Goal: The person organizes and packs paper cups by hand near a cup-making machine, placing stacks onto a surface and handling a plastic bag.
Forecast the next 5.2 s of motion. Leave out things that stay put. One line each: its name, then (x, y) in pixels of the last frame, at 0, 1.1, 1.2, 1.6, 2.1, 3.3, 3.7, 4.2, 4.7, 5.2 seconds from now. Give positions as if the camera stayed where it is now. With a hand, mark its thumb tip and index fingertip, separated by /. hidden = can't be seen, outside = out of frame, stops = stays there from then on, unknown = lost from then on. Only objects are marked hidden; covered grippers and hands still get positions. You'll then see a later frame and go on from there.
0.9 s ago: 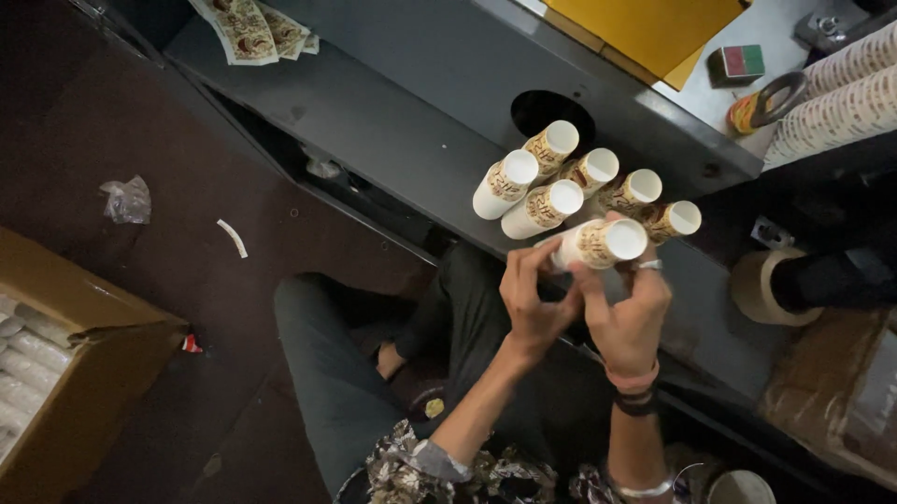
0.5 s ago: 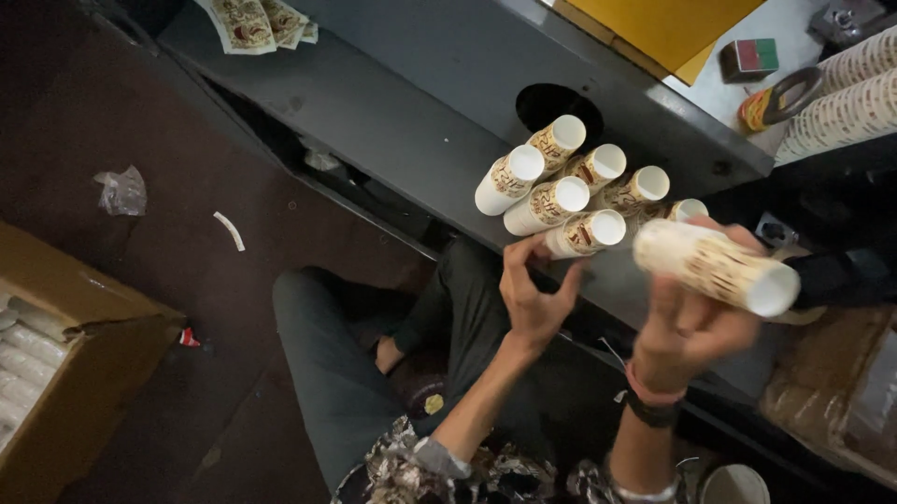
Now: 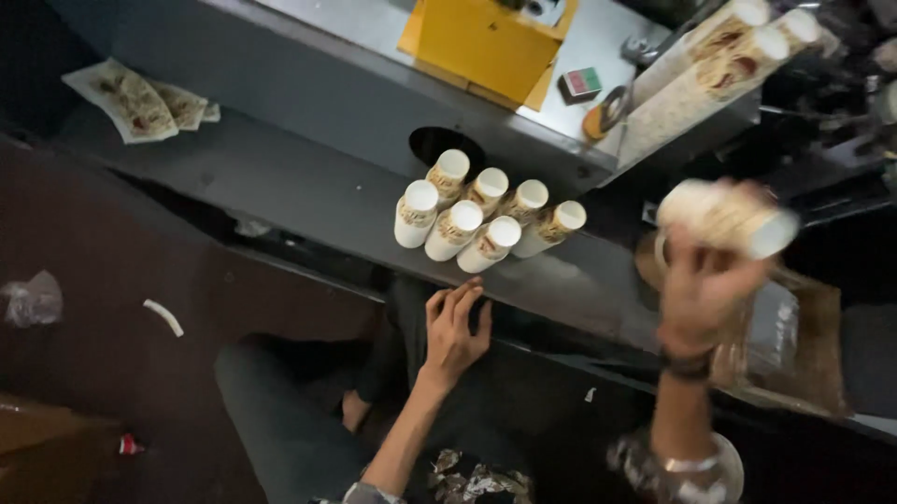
long stack of paper cups: hidden (679, 244) (656, 267) (631, 225) (685, 290) (575, 259) (665, 288) hidden hidden hidden
short stack of paper cups: hidden hidden hidden hidden (531, 269) (590, 237) stops
short stack of paper cups: hidden hidden hidden hidden hidden hidden hidden (558, 289) (556, 281) (583, 292)
small stack of a few paper cups: hidden hidden hidden hidden hidden hidden hidden hidden (651, 292) (613, 268)
left hand: (487, 303)/(477, 286) (538, 314)/(514, 277) (548, 311)/(521, 273) (533, 282)/(499, 262) (541, 307)/(502, 273) (529, 288)/(497, 266) (506, 301)/(480, 286) (555, 315)/(531, 284) (558, 306)/(519, 282) (570, 316)/(549, 301)
right hand: (677, 229)/(759, 208) (569, 292)/(603, 242) (538, 296)/(565, 251) (531, 278)/(559, 237) (600, 296)/(649, 267) (530, 285)/(553, 253) (600, 300)/(660, 266) (544, 301)/(569, 268) (630, 298)/(711, 293) (606, 306)/(628, 272)

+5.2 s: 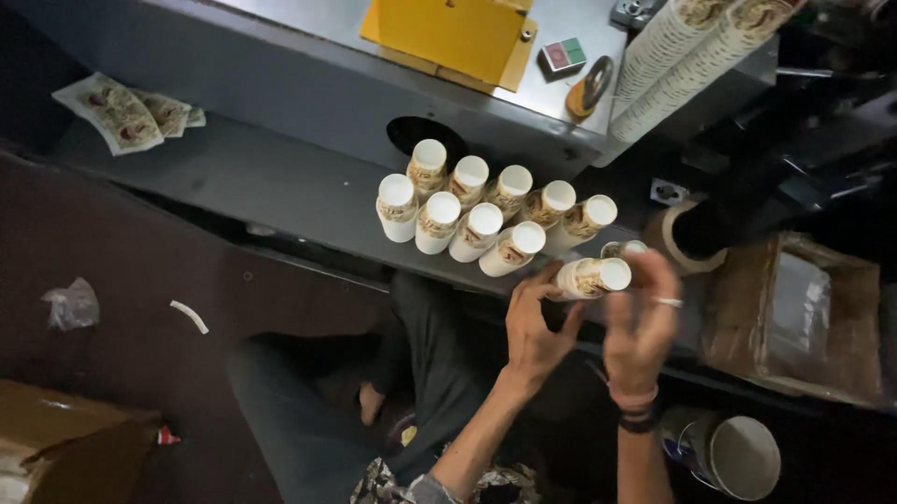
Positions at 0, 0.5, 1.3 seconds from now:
short stack of paper cups: (591, 277) (619, 278) (613, 291)
left hand: (581, 303)/(555, 288) (581, 298)/(548, 285) (522, 361)/(513, 351)
right hand: (613, 293)/(640, 253) (609, 294)/(631, 273) (585, 307)/(644, 271)

